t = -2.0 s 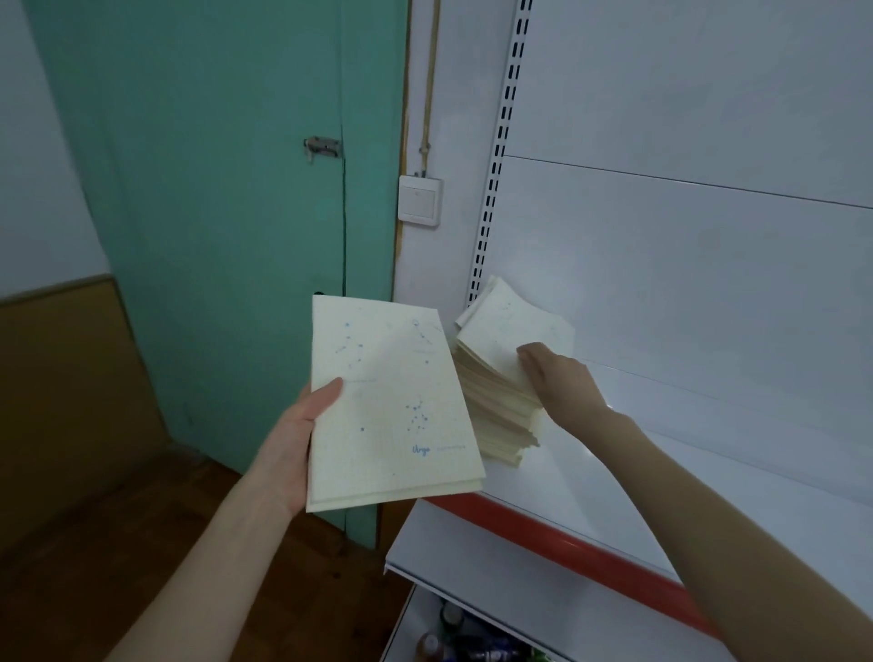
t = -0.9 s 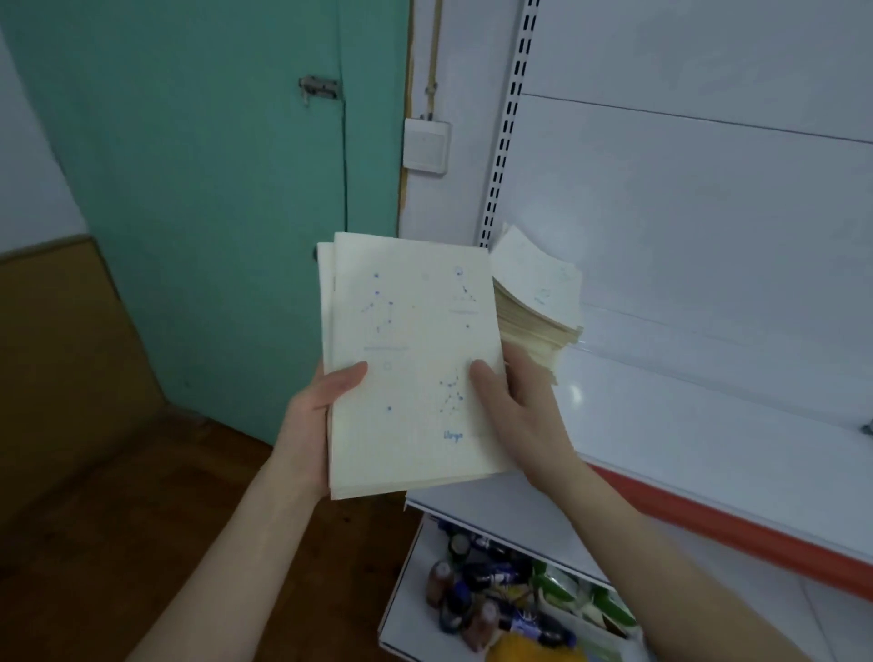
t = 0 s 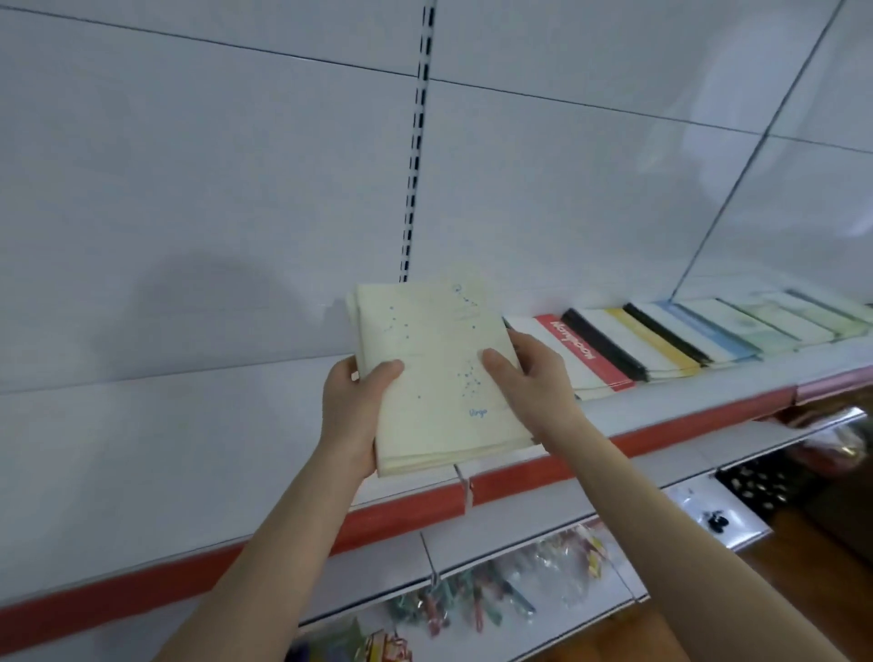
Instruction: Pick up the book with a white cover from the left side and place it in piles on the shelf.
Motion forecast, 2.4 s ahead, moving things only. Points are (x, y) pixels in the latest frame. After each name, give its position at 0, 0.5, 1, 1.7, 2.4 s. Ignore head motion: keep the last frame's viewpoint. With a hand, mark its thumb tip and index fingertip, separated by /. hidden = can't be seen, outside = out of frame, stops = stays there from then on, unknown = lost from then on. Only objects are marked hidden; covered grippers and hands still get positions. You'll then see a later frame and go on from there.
stack of white notebooks with blue constellations: (436, 371) (470, 354) (462, 384) (448, 365) (448, 365)
left hand: (398, 366)/(385, 358) (449, 343)/(446, 339) (449, 373)/(423, 359) (439, 354)/(415, 319) outside
right hand: (486, 348)/(478, 340) (510, 332)/(506, 330) (498, 361)/(502, 350) (480, 338)/(487, 331) outside

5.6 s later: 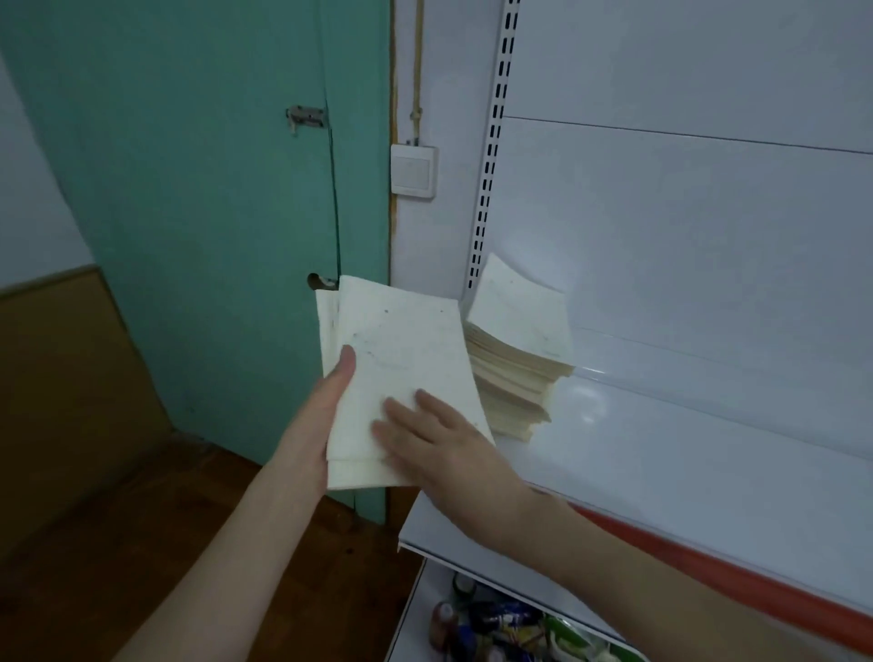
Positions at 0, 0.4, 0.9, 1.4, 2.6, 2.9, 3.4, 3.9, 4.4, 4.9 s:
stack of white notebooks with green constellations: (402, 382) (377, 390) (385, 401) (363, 393) outside outside outside outside (854, 492) (854, 492)
white notebook with blue constellations: hidden hidden hidden hidden (812, 506) (851, 510) (749, 418) (749, 427) (858, 453) outside
left hand: (353, 340)/(385, 362) (358, 393)/(366, 376) (333, 359)/(378, 365) (333, 399)/(336, 379) outside outside (761, 406)/(766, 393) (761, 412)/(769, 399) (872, 433)/outside outside
right hand: (400, 455)/(385, 428) (490, 340)/(507, 321) (419, 391)/(418, 361) (419, 364)/(427, 351) outside outside outside outside outside outside

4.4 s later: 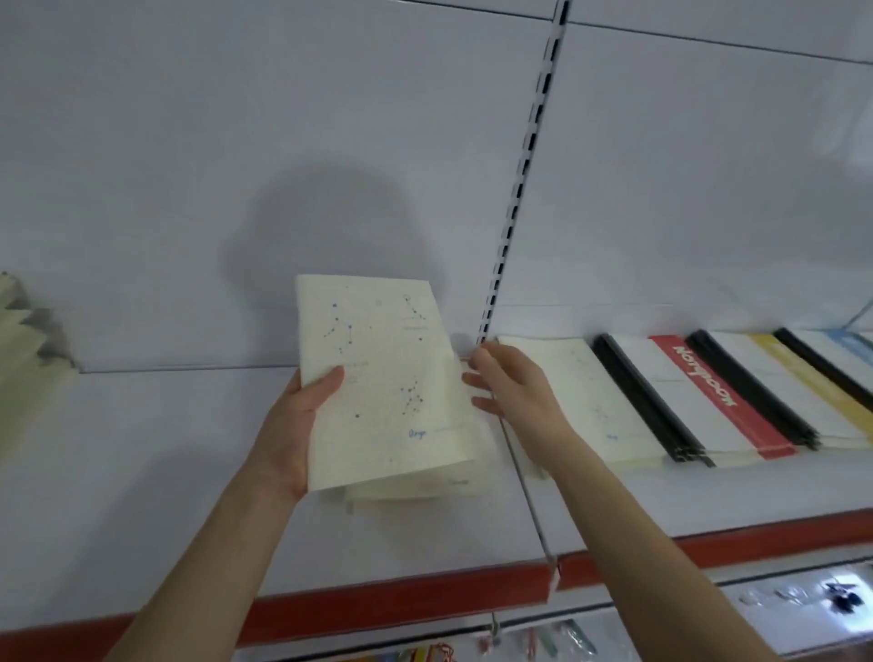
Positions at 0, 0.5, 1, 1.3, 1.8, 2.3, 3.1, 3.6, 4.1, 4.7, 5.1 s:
white notebook with blue constellations: (382, 379) (559, 395) (549, 385) stops
left hand: (345, 368)/(355, 353) (546, 391)/(522, 363) (530, 427)/(512, 405) (338, 440)/(309, 437) outside outside outside outside unknown
right hand: (472, 353)/(469, 351) (627, 393)/(615, 381) (552, 342)/(552, 324) (352, 305)/(354, 275) outside outside outside outside outside outside outside

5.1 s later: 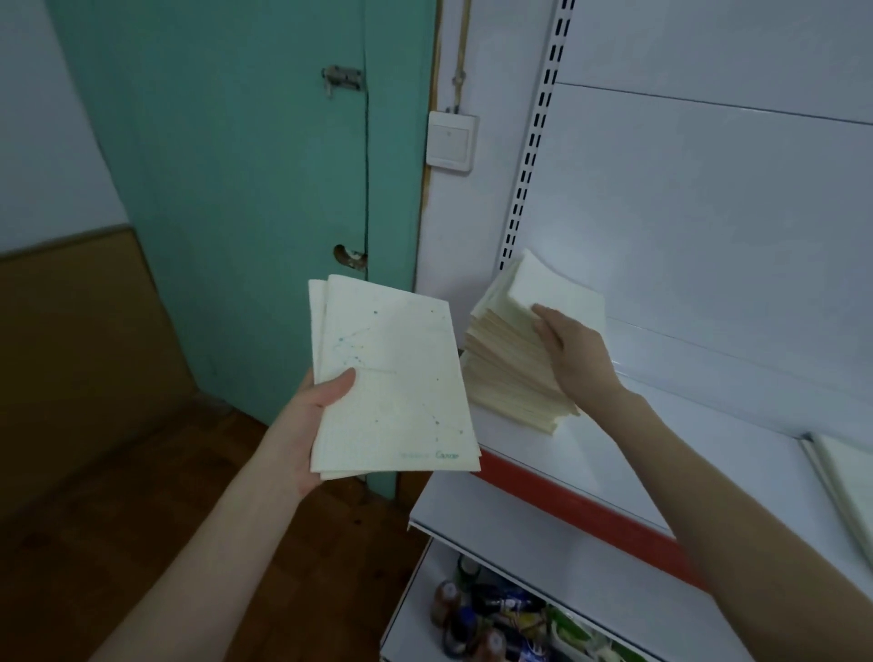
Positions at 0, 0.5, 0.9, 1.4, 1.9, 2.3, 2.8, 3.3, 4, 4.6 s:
stack of white notebooks with green constellations: (391, 377) (402, 385) (384, 382) (381, 385) (352, 423) (483, 431) (795, 462) (813, 464) (802, 469) outside
white notebook with pink constellations: hidden (546, 301) (546, 301) (550, 299) (378, 398) (541, 405) outside outside (857, 450) outside
left hand: (367, 374)/(375, 352) (374, 381)/(382, 365) (355, 383)/(369, 362) (343, 376)/(363, 359) (319, 410)/(327, 390) (458, 412)/(468, 380) (785, 438)/(783, 422) (794, 437)/(797, 420) (779, 421)/(776, 413) outside
right hand: (538, 316)/(531, 305) (448, 371)/(439, 354) (516, 329)/(528, 341) (538, 309)/(528, 311) (424, 443)/(429, 405) (598, 428)/(593, 415) outside outside outside outside

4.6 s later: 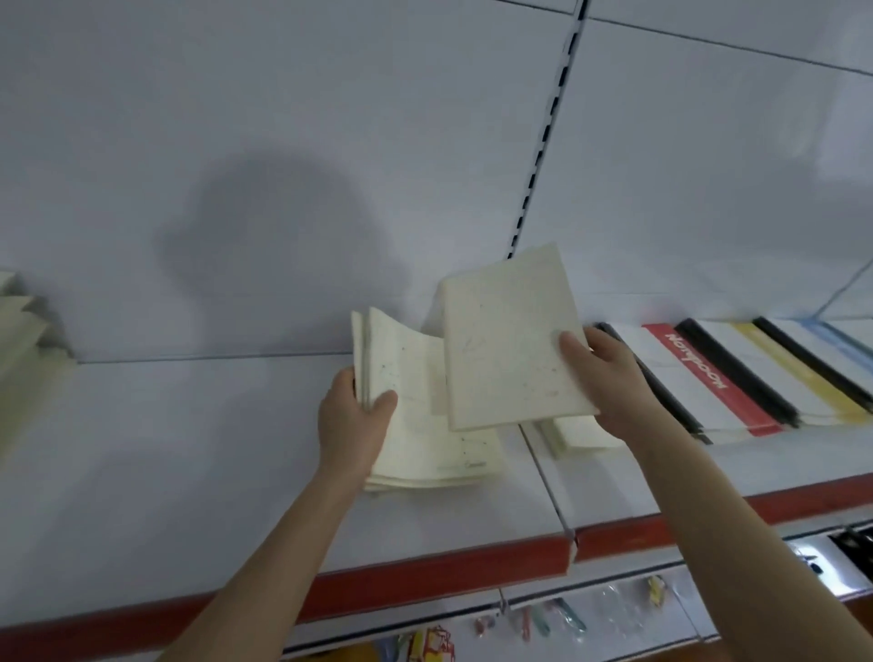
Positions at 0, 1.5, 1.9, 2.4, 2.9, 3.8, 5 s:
white notebook with pink constellations: (516, 341) (262, 419) stops
left hand: (390, 390)/(375, 372) (205, 422)/(218, 399) (190, 431)/(208, 411) outside outside unknown
right hand: (562, 333)/(551, 340) (322, 429)/(317, 440) (294, 395)/(309, 377) outside outside outside outside

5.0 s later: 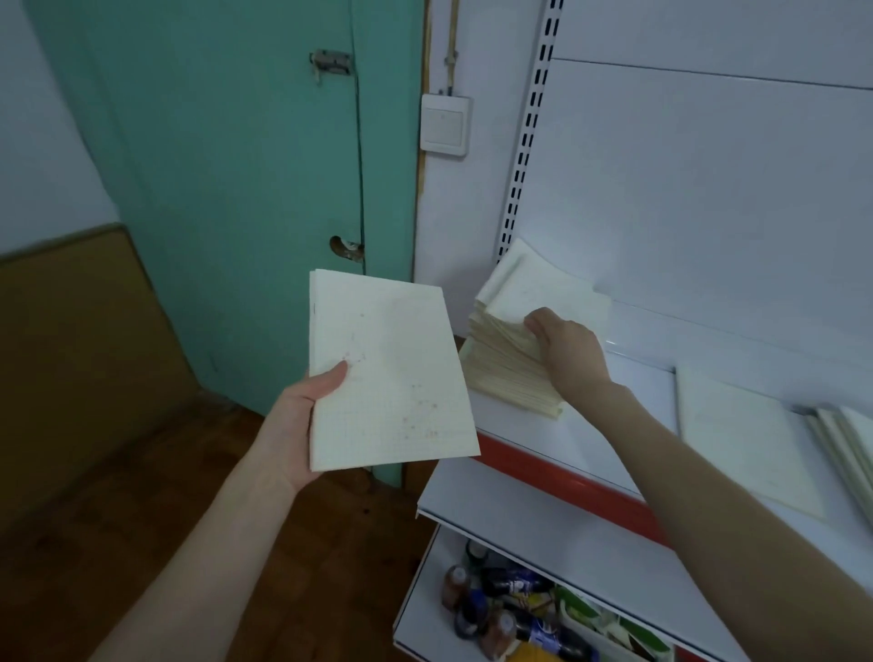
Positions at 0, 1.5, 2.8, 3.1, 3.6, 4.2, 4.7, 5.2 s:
stack of white notebooks with pink constellations: (389, 371) (389, 368) outside outside outside outside (709, 411) (661, 422)
left hand: (360, 365)/(379, 364) (349, 376)/(367, 366) outside outside outside outside (733, 403)/(692, 366) (658, 402)/(639, 372)
right hand: (539, 320)/(534, 326) (541, 316)/(529, 323) outside outside outside outside (802, 406)/(782, 406) (730, 414)/(717, 411)

